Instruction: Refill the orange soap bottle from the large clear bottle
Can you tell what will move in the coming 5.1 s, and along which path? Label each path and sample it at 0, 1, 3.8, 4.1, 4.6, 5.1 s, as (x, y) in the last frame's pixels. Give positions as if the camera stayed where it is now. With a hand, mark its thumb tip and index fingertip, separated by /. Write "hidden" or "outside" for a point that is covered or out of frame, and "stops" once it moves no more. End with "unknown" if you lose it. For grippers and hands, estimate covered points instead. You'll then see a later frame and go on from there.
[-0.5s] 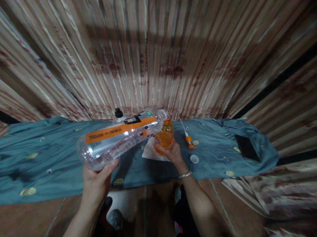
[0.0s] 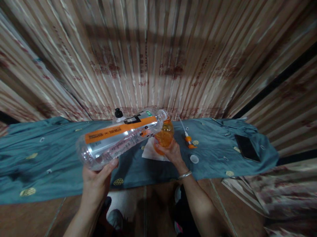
left hand: (124, 160)/(111, 152) (124, 159)/(111, 152) (119, 156)/(110, 152) (117, 157)/(111, 150) (119, 154)/(112, 154) (119, 153)/(114, 154)

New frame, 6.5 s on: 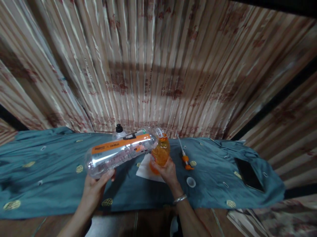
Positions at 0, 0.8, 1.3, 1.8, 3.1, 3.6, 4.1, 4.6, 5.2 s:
left hand: (116, 167)/(111, 171) (116, 167)/(110, 172) (114, 169)/(110, 170) (114, 170)/(108, 168) (115, 169)/(105, 164) (113, 168)/(107, 161) (112, 167)/(105, 163) (113, 165)/(106, 161) (112, 166)/(105, 164)

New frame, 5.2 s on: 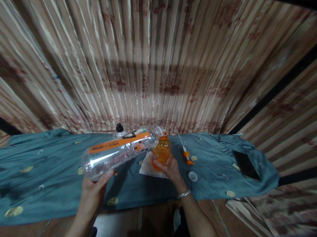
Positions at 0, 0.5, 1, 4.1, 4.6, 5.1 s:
left hand: (116, 166)/(108, 164) (114, 167)/(108, 159) (113, 167)/(107, 164) (115, 165)/(106, 154) (116, 165)/(106, 160) (115, 165)/(106, 162)

